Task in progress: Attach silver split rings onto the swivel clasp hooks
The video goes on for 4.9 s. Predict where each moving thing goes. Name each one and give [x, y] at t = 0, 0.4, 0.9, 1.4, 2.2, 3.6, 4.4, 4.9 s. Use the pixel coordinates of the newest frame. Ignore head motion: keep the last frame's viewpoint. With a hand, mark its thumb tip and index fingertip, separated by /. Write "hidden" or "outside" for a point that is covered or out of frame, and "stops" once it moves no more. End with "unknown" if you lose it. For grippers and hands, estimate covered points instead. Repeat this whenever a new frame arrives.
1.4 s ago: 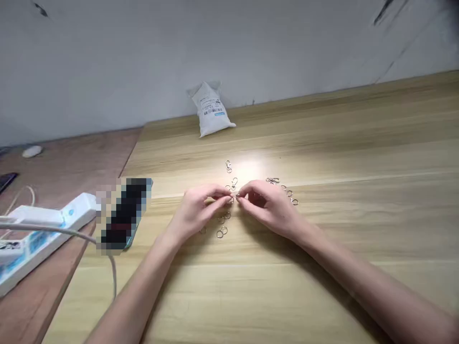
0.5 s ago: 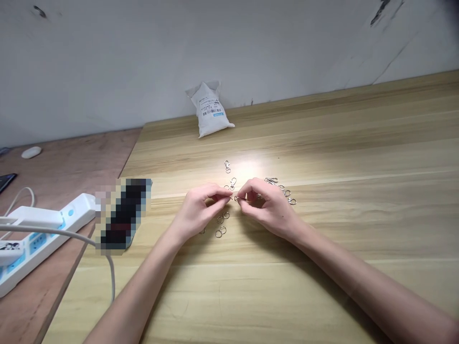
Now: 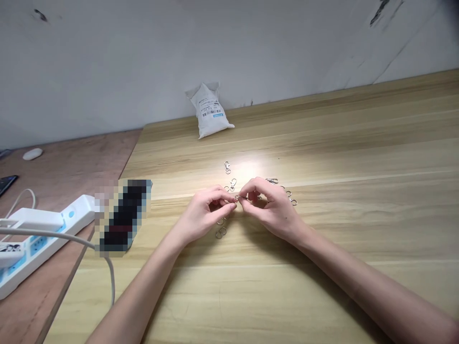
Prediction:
silver swivel clasp hook: [242, 198] [241, 198] [238, 200] [235, 204] [241, 197] [236, 207] stops
right hand: [244, 200]/[243, 203] [244, 200]/[243, 203] [243, 204]/[240, 207] [241, 209]/[235, 213] [245, 201]/[239, 204] [239, 201]/[241, 204] [238, 208]/[240, 212] [238, 209]/[239, 211]

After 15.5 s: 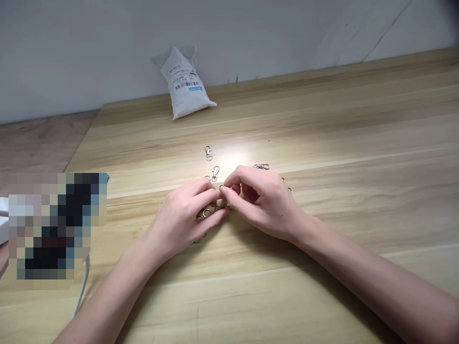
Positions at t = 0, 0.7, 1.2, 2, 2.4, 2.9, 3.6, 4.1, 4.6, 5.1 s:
silver swivel clasp hook: [212, 207] [219, 200] [222, 194] [226, 187] [222, 191] [221, 191] [220, 194] [220, 196] stops
silver split ring: [221, 189] [223, 194] [221, 191] [220, 188] [217, 190] [218, 190] [217, 194] [218, 195] stops
left hand: [222, 208]/[218, 211] [222, 205]/[221, 208] [217, 200]/[221, 205] [211, 194]/[219, 193] [210, 192]/[215, 192] [211, 192]/[217, 192] [215, 199]/[219, 199] stops
right hand: [226, 191]/[231, 197] [229, 194]/[232, 199] [230, 196]/[227, 199] [229, 189]/[232, 191] [228, 194]/[227, 200] [228, 193]/[227, 200] [227, 197]/[226, 202] [226, 201]/[227, 205] stops

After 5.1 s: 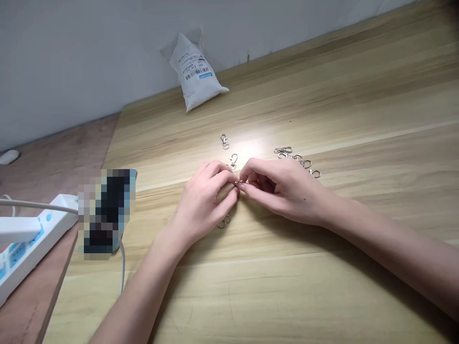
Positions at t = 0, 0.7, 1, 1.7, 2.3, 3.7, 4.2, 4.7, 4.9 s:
silver swivel clasp hook: [240, 183] [241, 185] [241, 185] [244, 179] [245, 179] [246, 163] [250, 168] stops
silver split ring: [237, 183] [238, 185] [238, 185] [239, 179] [239, 181] [249, 181] stops
left hand: [235, 188]/[238, 187] [235, 189]/[239, 189] [235, 190]/[239, 189] [236, 185]/[243, 182] [236, 184]/[237, 184] [237, 187]/[242, 176] [239, 187]/[243, 178] [230, 181]/[237, 175] [228, 180]/[233, 180]
right hand: [246, 187]/[247, 190] [247, 188]/[247, 190] [246, 188]/[247, 192] [250, 183]/[251, 189] [252, 182]/[255, 189] [258, 168]/[257, 170] [258, 172]/[261, 177] [256, 165]/[252, 170] [256, 167]/[251, 170]

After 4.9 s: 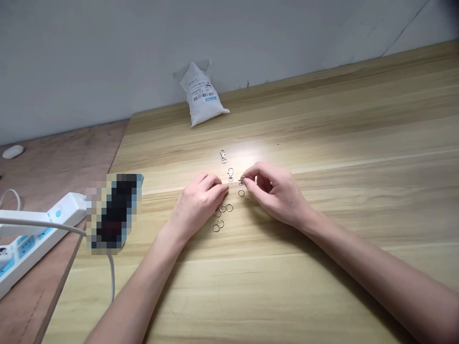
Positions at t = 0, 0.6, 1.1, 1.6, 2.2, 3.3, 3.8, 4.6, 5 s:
silver swivel clasp hook: [242, 182] [241, 181] [240, 184] [240, 184] [238, 188] [244, 228] stops
left hand: [225, 191]/[229, 191] [225, 190]/[227, 188] [223, 195]/[218, 195] [226, 188]/[226, 191] [234, 190]/[233, 184] [231, 192]/[233, 191] [229, 192]/[234, 190] [231, 191]/[230, 193] [229, 192]/[229, 195]
right hand: [248, 182]/[243, 184] [246, 185]/[243, 187] [246, 184]/[243, 187] [246, 186]/[244, 188] [239, 189]/[239, 192] [239, 193]/[238, 195] [238, 194]/[235, 197] [240, 191]/[240, 197] [241, 192]/[242, 200]

